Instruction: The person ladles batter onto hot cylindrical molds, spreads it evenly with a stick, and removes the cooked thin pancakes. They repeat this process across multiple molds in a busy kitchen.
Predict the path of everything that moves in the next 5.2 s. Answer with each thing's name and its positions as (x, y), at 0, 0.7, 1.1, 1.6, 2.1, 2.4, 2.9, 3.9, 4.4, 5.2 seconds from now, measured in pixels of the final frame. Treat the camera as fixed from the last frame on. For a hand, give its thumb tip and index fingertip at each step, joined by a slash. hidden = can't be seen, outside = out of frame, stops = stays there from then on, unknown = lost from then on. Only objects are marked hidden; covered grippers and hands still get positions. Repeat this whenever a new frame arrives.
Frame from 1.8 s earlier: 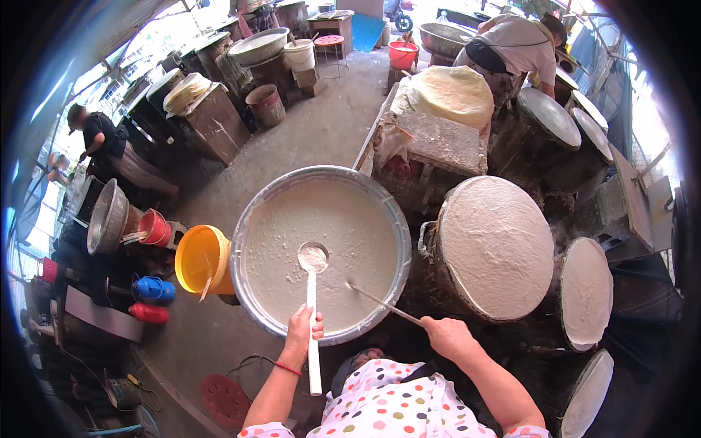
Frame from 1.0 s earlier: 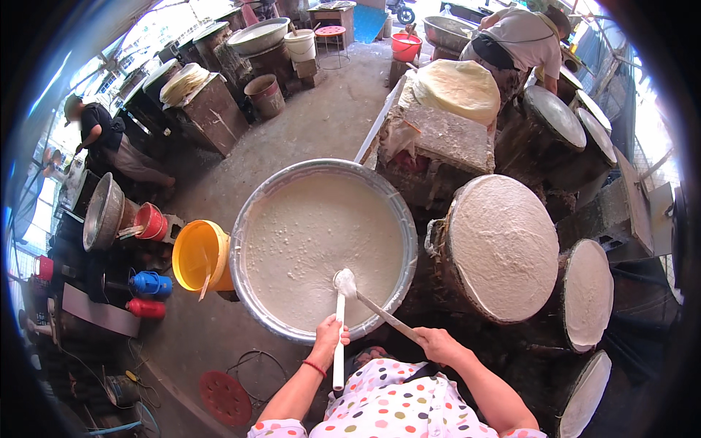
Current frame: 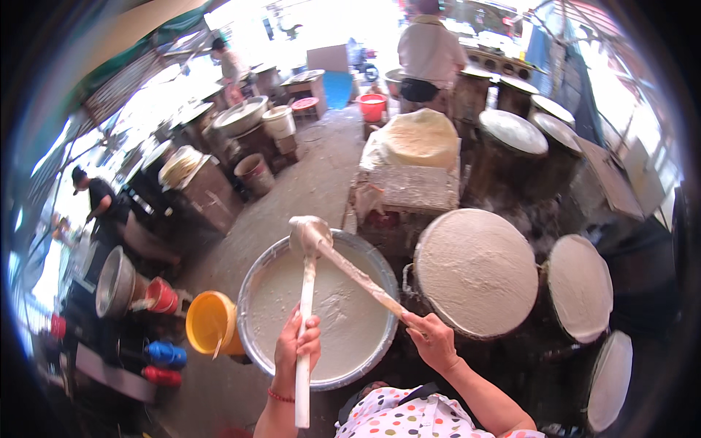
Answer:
metal ladle with long white handle: (306, 312) (566, 384) hidden outside hidden hidden hidden hidden hidden hidden
flat wooden spreading stick: (367, 284) (531, 408) outside outside outside outside hidden hidden hidden hidden
left hand: (296, 314)/(303, 301) (546, 382)/(547, 392) unknown
right hand: (412, 331)/(408, 314) outside outside outside outside outside outside outside unknown

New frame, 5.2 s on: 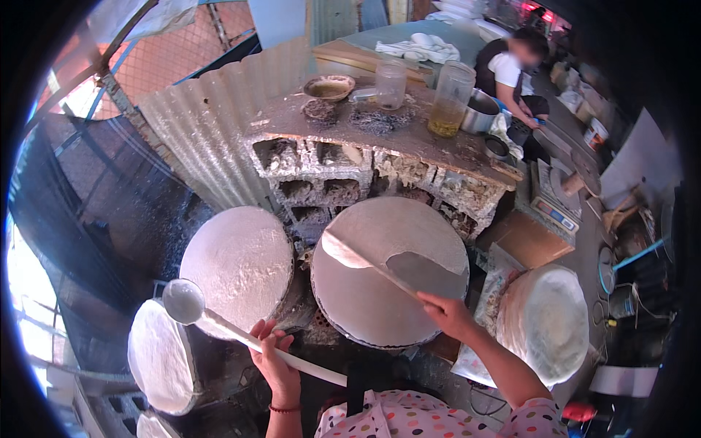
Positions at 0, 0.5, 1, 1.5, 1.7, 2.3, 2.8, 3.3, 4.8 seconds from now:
metal ladle with long white handle: (250, 341) (283, 376) (235, 367) (293, 401) (296, 409) (307, 396) (260, 419) (244, 429) (281, 419)
flat wooden spreading stick: (383, 272) (415, 249) (389, 243) (378, 274) (391, 293) (422, 300) (332, 313) (366, 358) (402, 335)
left hand: (272, 335)/(263, 322) (295, 365)/(280, 351) (250, 354)/(231, 333) (308, 392)/(290, 376) (313, 399)/(296, 384) (324, 391)/(309, 375) (278, 418)/(268, 401) (260, 431)/(252, 413) (301, 418)/(293, 397)
right hand: (428, 301)/(422, 287) (434, 274)/(427, 263) (426, 270)/(418, 260) (428, 288)/(419, 279) (443, 295)/(432, 286) (453, 325)/(448, 311) (344, 342)/(344, 329) (363, 374)/(358, 368) (415, 381)/(415, 381)

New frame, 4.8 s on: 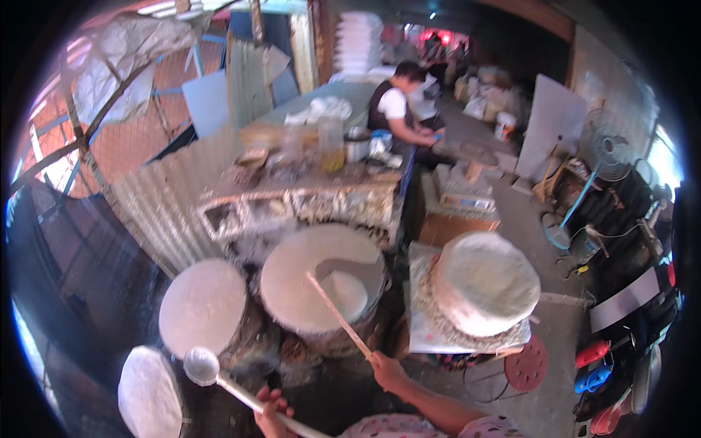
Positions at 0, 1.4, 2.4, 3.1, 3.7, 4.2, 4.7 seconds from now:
metal ladle with long white handle: (257, 406) (271, 406) (275, 401) (302, 320) (327, 332) (308, 365) outside
flat wooden spreading stick: (345, 324) (371, 256) (387, 304) (359, 301) (334, 302) (310, 379) (252, 386)
left hand: (273, 399)/(264, 385) (285, 401)/(274, 388) (283, 392)/(278, 384) (308, 315)/(308, 315) (318, 317)/(325, 319) (304, 356)/(297, 345) outside
right hand: (373, 361)/(374, 362) (394, 281)/(392, 276) (388, 320)/(387, 309) (390, 316)/(381, 308) (358, 334)/(352, 322) (377, 381)/(367, 374) (287, 409)/(284, 411)

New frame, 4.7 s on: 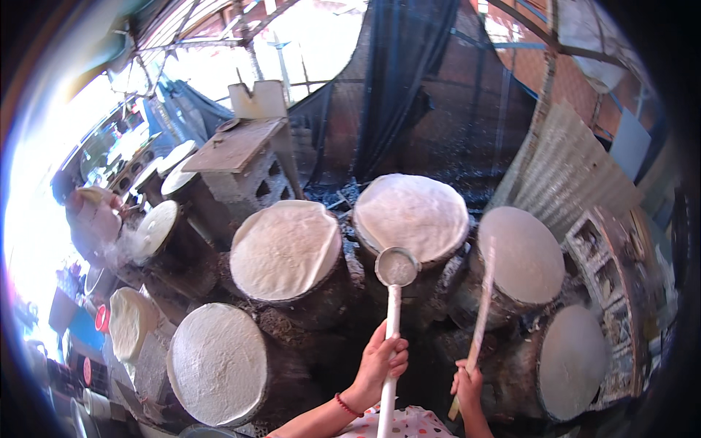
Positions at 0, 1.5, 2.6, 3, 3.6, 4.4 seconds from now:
metal ladle with long white handle: (392, 339) (219, 321) (266, 255) (276, 248) (291, 252) (475, 331)
flat wooden spreading stick: (479, 331) (327, 114) (465, 168) (449, 176) (486, 123) hidden
thin round pancake: (285, 250) (296, 200) (410, 223) (409, 227) (443, 199) hidden
thin round pancake: (411, 216) (411, 216) (411, 216) (411, 216) (435, 209) hidden
left hand: (398, 338)/(396, 319) (218, 331)/(224, 334) (261, 265)/(266, 269) (273, 259)/(278, 263) (290, 257)/(294, 254) (467, 330)/(467, 336)
right hand: (459, 368)/(457, 365) (335, 162)/(336, 167) (466, 206)/(471, 211) (458, 208)/(460, 212) (486, 190)/(488, 189) unknown

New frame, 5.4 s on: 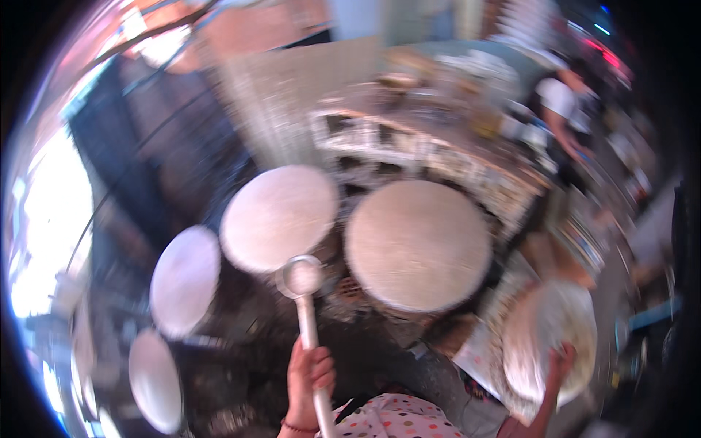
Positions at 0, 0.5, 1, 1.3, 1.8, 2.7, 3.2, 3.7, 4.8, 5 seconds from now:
metal ladle with long white handle: (311, 345) outside outside outside outside outside outside (152, 333) (128, 269) (147, 291)
flat wooden spreading stick: (393, 290) (286, 316) outside outside outside outside outside (239, 283) (226, 278) (212, 284)
left hand: (308, 345)/(312, 336) outside/(239, 433) outside outside outside outside outside (146, 330)/(149, 315) (138, 278)/(124, 270) (153, 295)/(144, 287)
right hand: (556, 354)/(566, 346) (320, 347)/(309, 337) outside outside outside outside outside (265, 311)/(260, 299) (230, 300)/(232, 289) (218, 299)/(219, 288)

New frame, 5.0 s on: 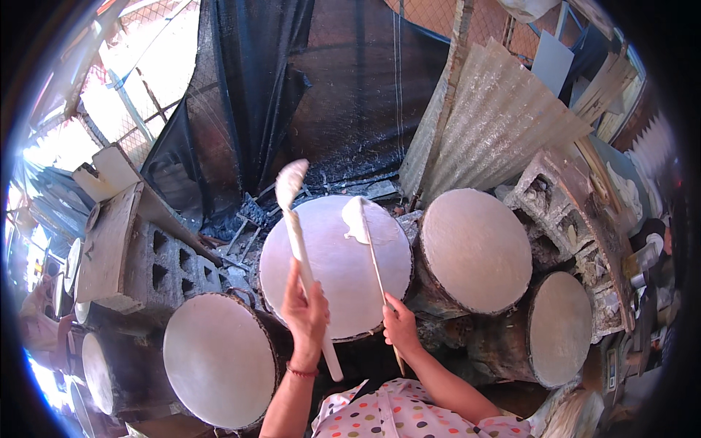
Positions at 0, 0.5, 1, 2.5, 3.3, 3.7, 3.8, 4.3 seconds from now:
metal ladle with long white handle: (306, 270) (316, 305) (309, 318) (314, 338) (331, 359) (336, 360) (339, 362) (330, 372)
flat wooden spreading stick: (381, 287) (394, 277) (389, 248) (322, 252) (327, 249) (335, 259) (330, 279) (359, 302)
left hand: (319, 284)/(296, 259) (326, 311)/(309, 291) (309, 315)/(306, 304) (324, 332)/(328, 325) (334, 349)/(337, 342) (341, 351)/(344, 343) (344, 354)/(346, 346) (339, 363)/(339, 357)
right hand: (386, 310)/(386, 294) (397, 293)/(398, 279) (398, 279)/(396, 265) (366, 264)/(358, 256) (363, 260)/(351, 254) (367, 269)/(355, 264) (368, 278)/(355, 273) (415, 306)/(401, 295)

